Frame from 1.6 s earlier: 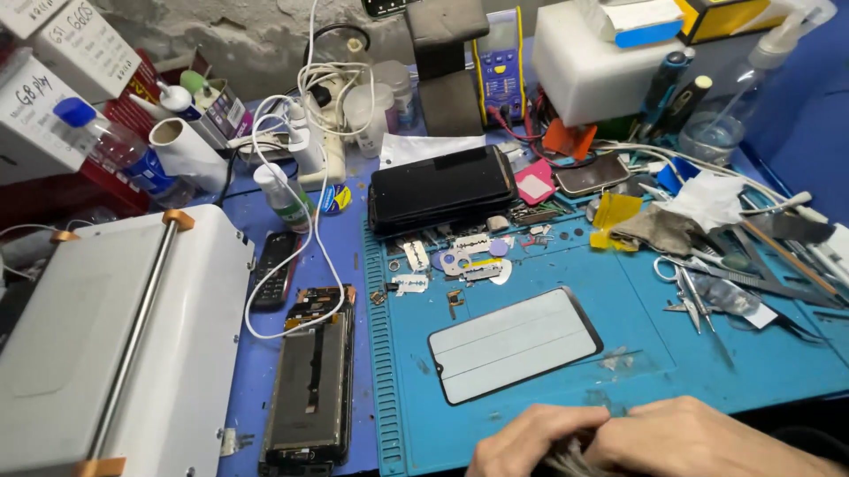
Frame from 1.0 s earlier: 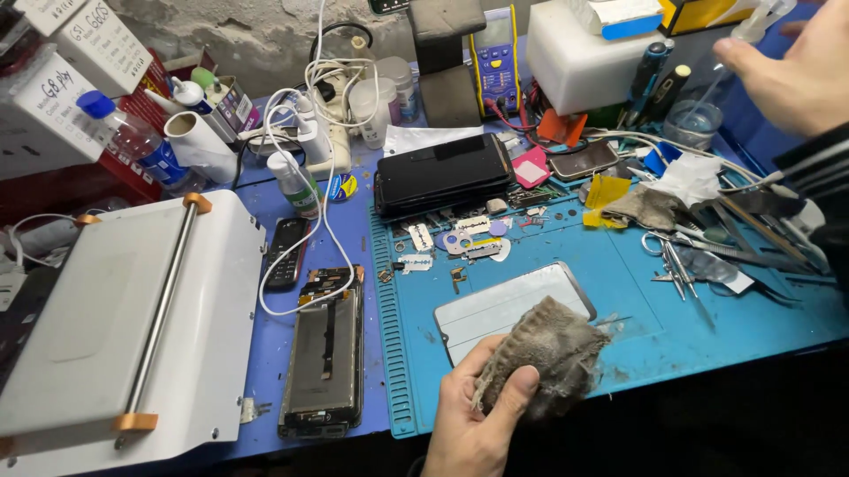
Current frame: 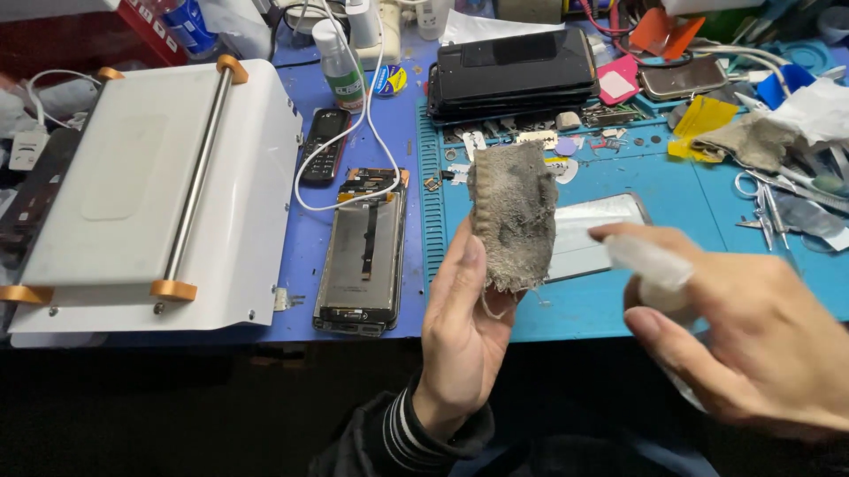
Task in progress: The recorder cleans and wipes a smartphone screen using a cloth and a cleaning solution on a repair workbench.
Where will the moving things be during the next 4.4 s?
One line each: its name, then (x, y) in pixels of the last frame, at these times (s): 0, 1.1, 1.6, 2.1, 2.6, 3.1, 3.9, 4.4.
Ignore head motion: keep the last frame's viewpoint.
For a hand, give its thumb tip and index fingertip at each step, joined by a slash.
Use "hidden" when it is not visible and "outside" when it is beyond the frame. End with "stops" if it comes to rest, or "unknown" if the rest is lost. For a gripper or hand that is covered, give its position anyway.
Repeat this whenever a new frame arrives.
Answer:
dirty grey cleaning cloth: (513, 216) (573, 220) (617, 266) (612, 299) (616, 286) (611, 301) (621, 310) (647, 301)
clear plastic spray bottle: (666, 311) outside outside outside outside stops
left hand: (476, 241)/(510, 187) (573, 261)/(558, 193) (587, 266)/(594, 240) (597, 267)/(614, 273) (616, 293)/(622, 283) (581, 271)/(603, 284) (575, 282)/(604, 279) (608, 314)/(610, 307)
right hand: (638, 321)/(607, 251) outside unknown

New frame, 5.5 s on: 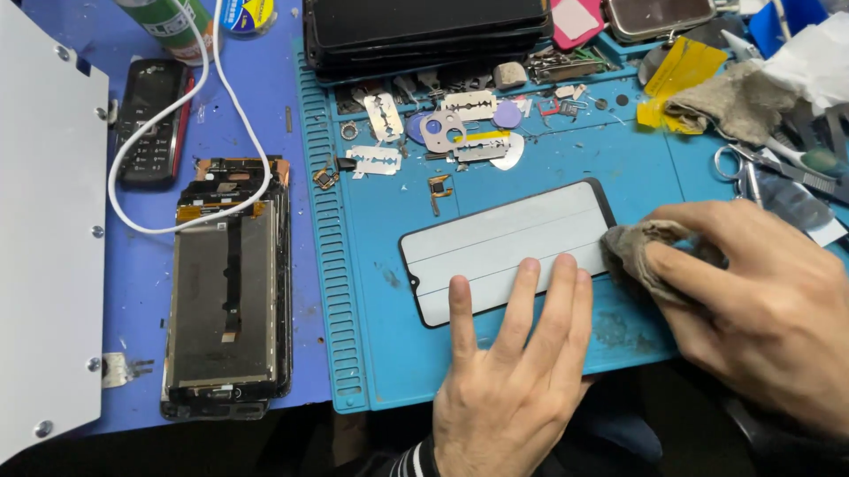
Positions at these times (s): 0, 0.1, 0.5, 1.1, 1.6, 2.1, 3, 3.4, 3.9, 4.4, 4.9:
dirty grey cleaning cloth: (653, 257) (647, 262) (623, 199) (623, 198) (644, 219) (640, 221) (623, 254) (598, 299) (576, 332) (546, 336) (554, 329)
left hand: (561, 339)/(582, 272) (565, 324)/(581, 269) (564, 309)/(572, 262) (565, 280)/(576, 261) (568, 280)/(575, 255) (567, 292)/(579, 257) (560, 299)/(571, 274) (527, 306)/(541, 294) (572, 397)/(569, 319) (536, 370)/(552, 350) (534, 362)/(529, 354)
right hand: (661, 289)/(639, 256) (656, 308)/(629, 263) (636, 225)/(595, 199) (624, 225)/(594, 201) (658, 258)/(615, 221) (649, 251)/(614, 226) (652, 290)/(608, 258) (647, 288)/(600, 258) (613, 342)/(599, 283) (591, 363)/(593, 307) (555, 363)/(566, 294)

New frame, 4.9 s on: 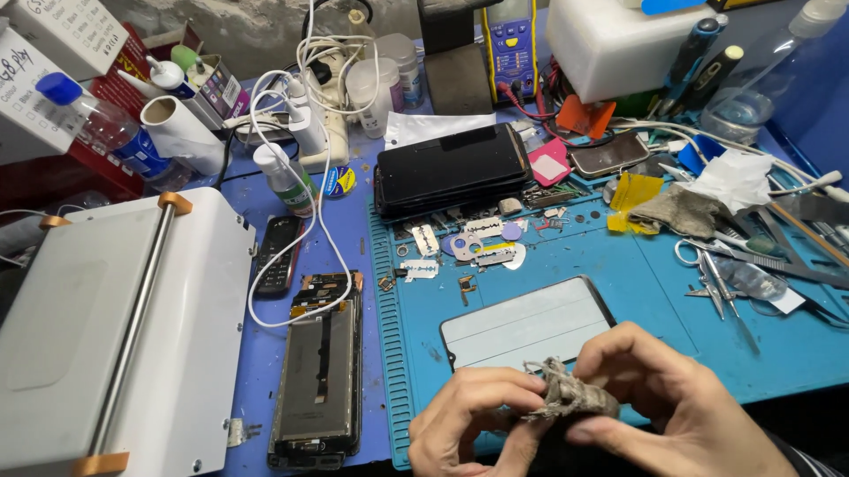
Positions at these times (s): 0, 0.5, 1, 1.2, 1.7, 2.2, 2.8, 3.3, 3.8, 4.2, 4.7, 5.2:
dirty grey cleaning cloth: (568, 400) (573, 403) (571, 408) (575, 415) (577, 430) (574, 449) (611, 436) (606, 445) (660, 384) (641, 336) (613, 318) (617, 316)
left hand: (546, 419)/(536, 406) (546, 415)/(539, 402) (565, 426)/(556, 421) (566, 424)/(554, 422) (559, 418)/(550, 413) (560, 429)/(536, 430) (589, 454)/(580, 439) (595, 444)/(552, 412) (659, 476)/(677, 459) outside/(616, 363) (599, 388)/(603, 356) (601, 375)/(605, 352)
right hand: (585, 442)/(582, 377) (586, 426)/(589, 428) (597, 427)/(580, 396) (595, 452)/(610, 423) (589, 458)/(593, 444) (591, 468)/outside (642, 457)/(624, 466) (628, 457)/(620, 411) (690, 422)/(663, 386) (671, 364)/(634, 334) (656, 354)/(606, 318) (657, 347)/(613, 317)

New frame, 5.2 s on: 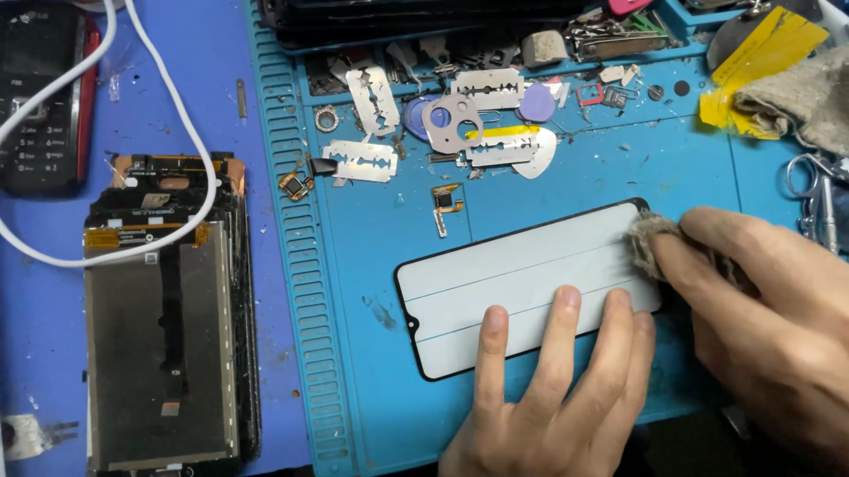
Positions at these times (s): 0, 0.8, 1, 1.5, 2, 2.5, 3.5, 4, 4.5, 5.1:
dirty grey cleaning cloth: (659, 244) (653, 237) (659, 246) (660, 250) (656, 253) (653, 261) (653, 248) (660, 239) (658, 242) (669, 273)
left hand: (625, 339)/(649, 315) (629, 345)/(652, 311) (626, 343)/(651, 310) (631, 342)/(650, 309) (628, 347)/(650, 316) (629, 346)/(649, 313) (628, 353)/(650, 322) stops
right hand: (703, 296)/(658, 248) (698, 303)/(654, 234) (704, 311)/(662, 250) (708, 316)/(661, 256) (709, 311)/(658, 254) (708, 325)/(655, 258) (689, 292)/(649, 248) (684, 271)/(653, 236) (683, 278)/(651, 239) (694, 318)/(664, 281)

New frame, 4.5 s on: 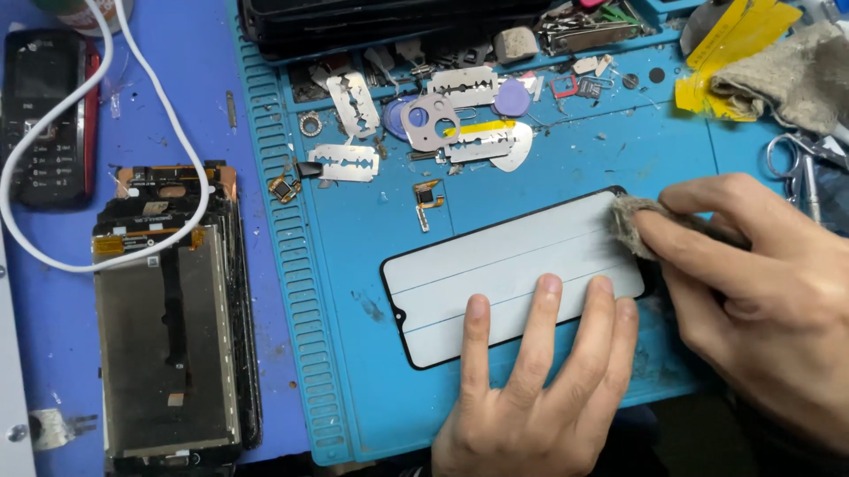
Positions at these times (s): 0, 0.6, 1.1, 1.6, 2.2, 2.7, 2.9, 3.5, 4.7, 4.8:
dirty grey cleaning cloth: (638, 223) (649, 253) (646, 243) (649, 226) (632, 212) (638, 221) (625, 213) (651, 218) (641, 264) (645, 231)
right hand: (664, 257)/(630, 220) (675, 295)/(643, 260) (678, 279)/(645, 247) (679, 256)/(643, 226) (672, 242)/(629, 211) (671, 245)/(634, 220) (661, 241)/(621, 210) (687, 255)/(646, 227) (674, 283)/(639, 250) (665, 256)/(634, 226)

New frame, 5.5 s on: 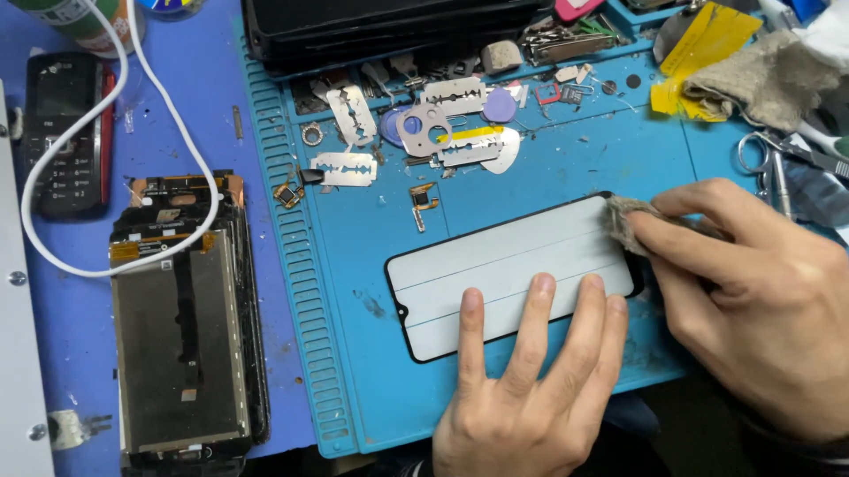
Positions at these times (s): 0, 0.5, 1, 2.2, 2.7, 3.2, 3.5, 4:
dirty grey cleaning cloth: (630, 221) (624, 225) (635, 239) (640, 258) (638, 262) (640, 252) (625, 219) (625, 218)
right hand: (655, 252)/(629, 223) (641, 256)/(617, 223) (656, 274)/(631, 242) (666, 290)/(635, 262) (663, 295)/(636, 264) (668, 285)/(640, 256) (650, 249)/(624, 223) (649, 247)/(622, 216)

